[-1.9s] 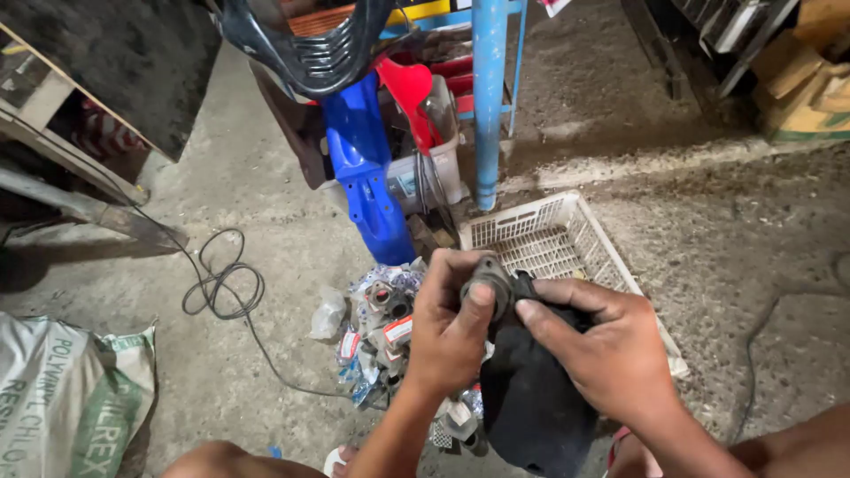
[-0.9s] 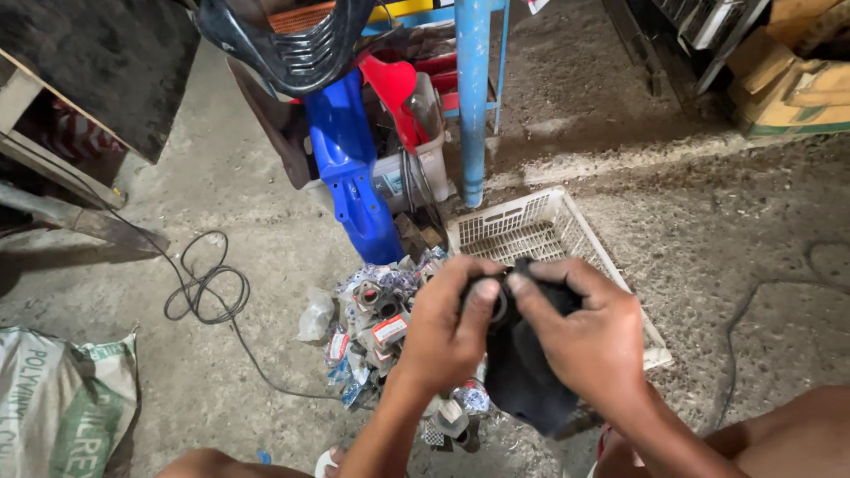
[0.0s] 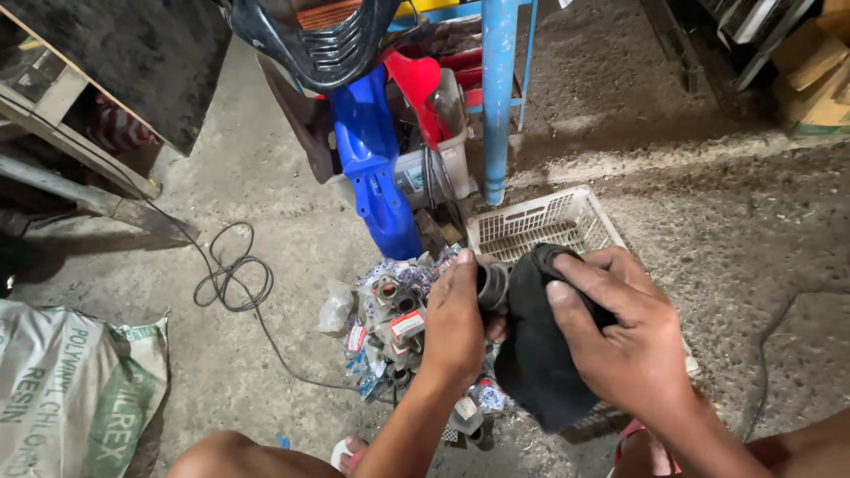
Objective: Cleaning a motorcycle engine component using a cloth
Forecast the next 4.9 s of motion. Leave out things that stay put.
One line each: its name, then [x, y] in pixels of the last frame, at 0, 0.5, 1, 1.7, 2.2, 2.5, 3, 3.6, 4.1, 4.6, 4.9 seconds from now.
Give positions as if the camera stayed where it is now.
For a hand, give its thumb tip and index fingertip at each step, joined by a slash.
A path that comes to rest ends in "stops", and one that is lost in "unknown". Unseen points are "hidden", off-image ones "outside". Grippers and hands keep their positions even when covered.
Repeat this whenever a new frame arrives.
black cloth: [542, 348] [525, 346] [536, 377] [561, 391] [575, 350] [571, 374] [533, 354] [535, 354] [523, 363] [542, 344] [537, 330]
dark rubber intake flange: [491, 285] [496, 274] [492, 280] [509, 307] [518, 327] [518, 328] [513, 297] [521, 299] [515, 295] [509, 285] [508, 277]
left hand: [464, 254]/[498, 271] [498, 277]/[506, 242] [488, 274]/[507, 281] [524, 320]/[510, 325] [535, 352]/[521, 341] [544, 357]/[512, 343] [515, 282]/[519, 301] [521, 293]/[519, 304] [514, 290]/[515, 303] [488, 258]/[514, 287] [522, 284]/[519, 257]
right hand: [559, 297]/[557, 264] [536, 309]/[549, 275] [532, 314]/[541, 293] [559, 328]/[547, 313] [587, 279]/[580, 260] [553, 316]/[547, 297] [542, 302]/[547, 304] [547, 292]/[550, 299] [537, 285]/[540, 298] [568, 271]/[556, 281] [543, 270]/[547, 264]

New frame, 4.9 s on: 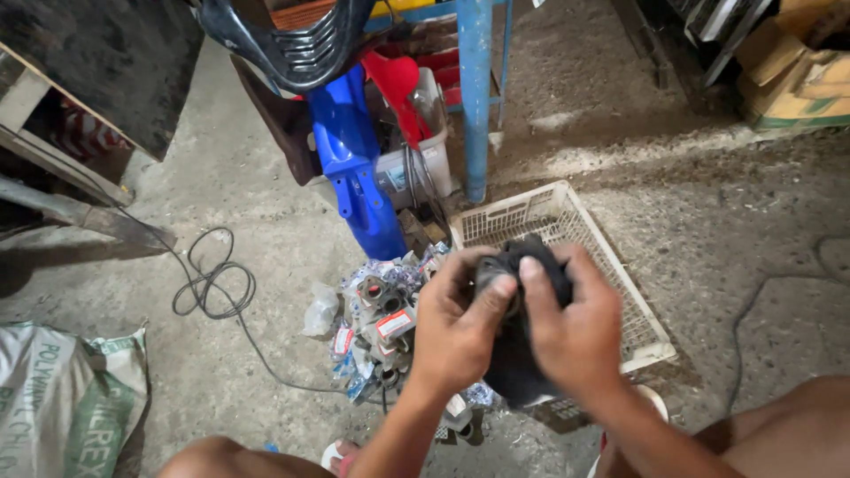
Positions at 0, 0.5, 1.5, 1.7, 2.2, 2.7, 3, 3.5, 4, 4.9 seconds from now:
black cloth: [523, 332] [530, 321] [543, 317] [523, 329] [520, 333] [549, 296] [542, 326] [529, 304] [530, 312] [537, 366]
dark rubber intake flange: [494, 281] [488, 285] [514, 301] [512, 290] [514, 290] [501, 285] [523, 292] [498, 280] [506, 273] [497, 289]
left hand: [507, 288]/[504, 261] [498, 288]/[497, 262] [510, 310]/[512, 277] [505, 299]/[507, 271] [497, 283]/[495, 260] [478, 274]/[485, 254] [509, 299]/[520, 263] [489, 287]/[495, 258] [484, 282]/[505, 254] [506, 313]/[491, 257]
right hand: [528, 273]/[532, 268] [542, 271]/[540, 247] [538, 281]/[543, 264] [539, 280]/[544, 261] [538, 271]/[534, 269] [570, 235]/[571, 238] [545, 281]/[547, 256] [526, 292]/[541, 282] [534, 285]/[546, 261] [557, 292]/[527, 282]

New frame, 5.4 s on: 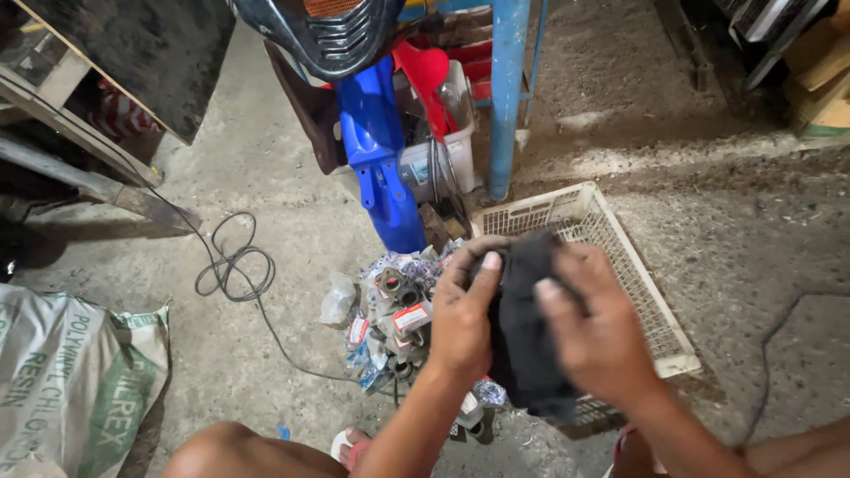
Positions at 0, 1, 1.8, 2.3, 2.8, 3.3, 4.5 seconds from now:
black cloth: [529, 325] [566, 373] [498, 325] [497, 311] [464, 306] [482, 331] [522, 315]
dark rubber intake flange: [494, 266] [517, 318] [553, 355] [553, 355] [553, 355] [553, 355] hidden
grey metal elbow intake pipe: hidden hidden [425, 307] [427, 305] [422, 275] [410, 268] [538, 353]
left hand: [496, 263]/[507, 246] [536, 330]/[526, 317] [431, 323]/[427, 320] [419, 324]/[408, 312] [438, 302]/[410, 269] [444, 308]/[420, 258] [539, 411]/[520, 325]
right hand: [548, 294]/[528, 254] [537, 333]/[540, 333] [490, 297]/[492, 295] [436, 299]/[436, 294] [445, 267]/[447, 260] [495, 263]/[494, 270] [584, 321]/[557, 299]

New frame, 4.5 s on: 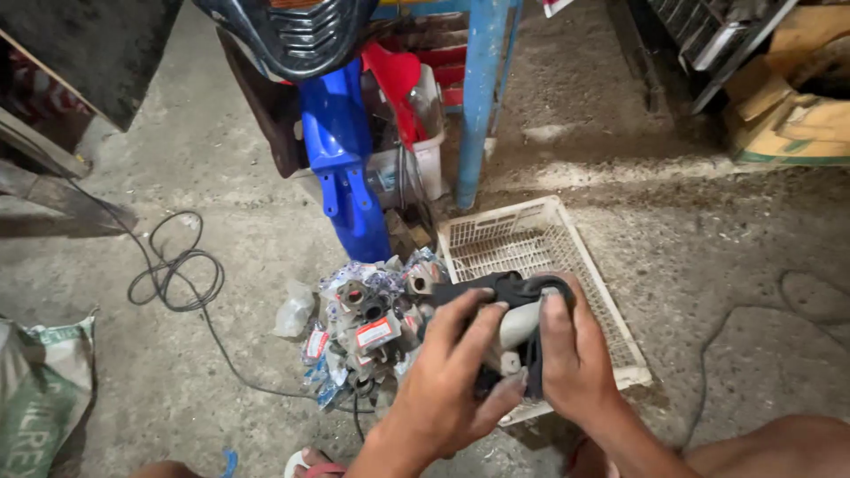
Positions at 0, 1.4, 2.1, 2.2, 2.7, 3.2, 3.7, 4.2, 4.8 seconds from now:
black cloth: [498, 299] [528, 321] [503, 301] [504, 326] [512, 337] [571, 327] [536, 364] [535, 386] [513, 339]
grey metal elbow intake pipe: [515, 332] [476, 329] [480, 342] [482, 346] [478, 345] [497, 334] [506, 353] [498, 353] [437, 296]
left hand: [514, 385]/[498, 306] [439, 340]/[481, 318] [495, 381]/[480, 309] [505, 380]/[481, 313] [500, 364]/[482, 327] [504, 383]/[479, 311] [528, 392]/[495, 317] [513, 388]/[490, 318] [402, 291]/[440, 281]
right hand: [555, 303]/[530, 284] [576, 298]/[552, 257] [511, 331]/[514, 282] [510, 333]/[508, 299] [517, 321]/[512, 299] [547, 301]/[522, 300] [537, 306]/[522, 312] [532, 293]/[501, 330] [542, 323]/[520, 295]

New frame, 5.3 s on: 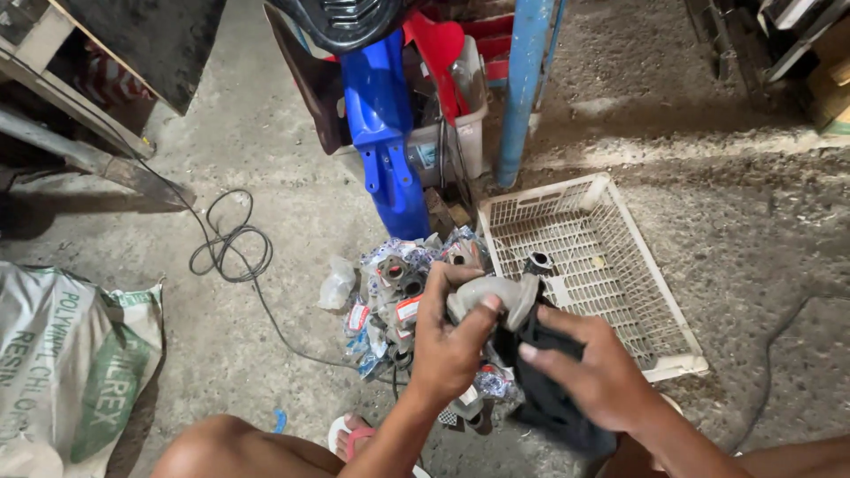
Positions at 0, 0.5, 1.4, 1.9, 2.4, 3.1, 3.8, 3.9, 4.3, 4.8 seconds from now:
black cloth: [547, 385] [537, 368] [569, 308] [509, 340] [513, 364] [525, 379] [537, 369] [538, 363] [505, 322] [604, 353]
grey metal elbow intake pipe: [494, 297] [497, 307] [468, 309] [472, 304] [476, 300] [428, 267] [484, 282] [478, 278] [422, 259] [450, 285]
left hand: [489, 305]/[479, 282] [500, 309]/[488, 289] [469, 261]/[467, 279] [455, 274]/[455, 257] [454, 271]/[458, 250] [376, 232]/[426, 233] [518, 309]/[507, 273] [512, 306]/[502, 271] [459, 267]/[446, 244] [442, 244]/[456, 236]
right hand: [534, 359]/[514, 338] [538, 375]/[527, 355] [526, 375]/[499, 347] [508, 374]/[493, 320] [527, 363]/[503, 322] [541, 341]/[517, 302] [553, 304]/[526, 279] [541, 315]/[522, 299] [547, 335]/[530, 342] [719, 266]/[624, 254]

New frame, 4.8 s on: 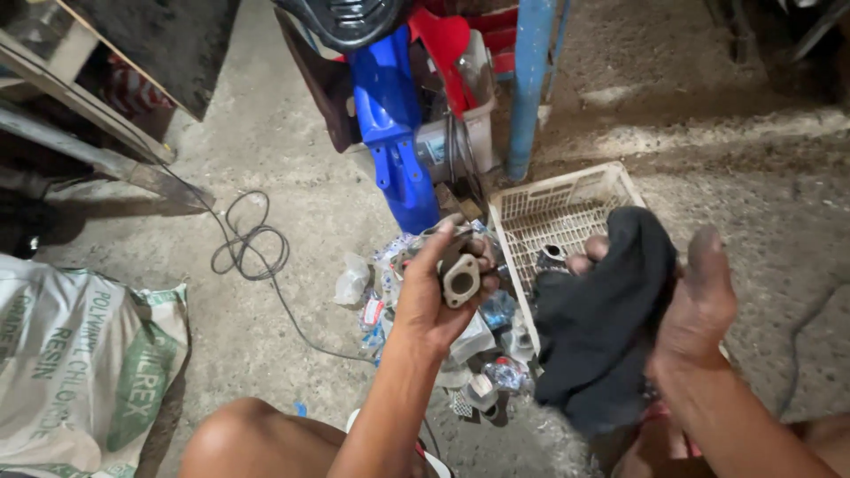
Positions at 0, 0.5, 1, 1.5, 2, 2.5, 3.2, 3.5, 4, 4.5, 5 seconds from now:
black cloth: [604, 325] [560, 330] [519, 323] [542, 396] [518, 309] [543, 299] [553, 394] [529, 325] [533, 403] [585, 269] [579, 398]
grey metal elbow intake pipe: [456, 266] [447, 256] [450, 248] [471, 253] [472, 248] [504, 267] [522, 280] [495, 263] [495, 286] [489, 277] [521, 272]
left hand: [446, 226]/[460, 219] [414, 209]/[457, 229] [475, 235]/[463, 218] [514, 260]/[483, 222] [503, 258]/[486, 231] [490, 266]/[527, 241] [520, 283]/[528, 251] [479, 254]/[455, 221] [497, 259]/[478, 265] [470, 245]/[471, 262] [496, 262]/[503, 237]
right hand: [717, 235]/[623, 227] [592, 267]/[585, 313] [522, 346]/[515, 308] [523, 337]/[521, 309] [528, 343]/[519, 315] [557, 320]/[533, 284] [544, 338]/[515, 312] [540, 335]/[530, 323] [540, 343]/[514, 314] [531, 321]/[524, 309] [570, 322]/[548, 289]

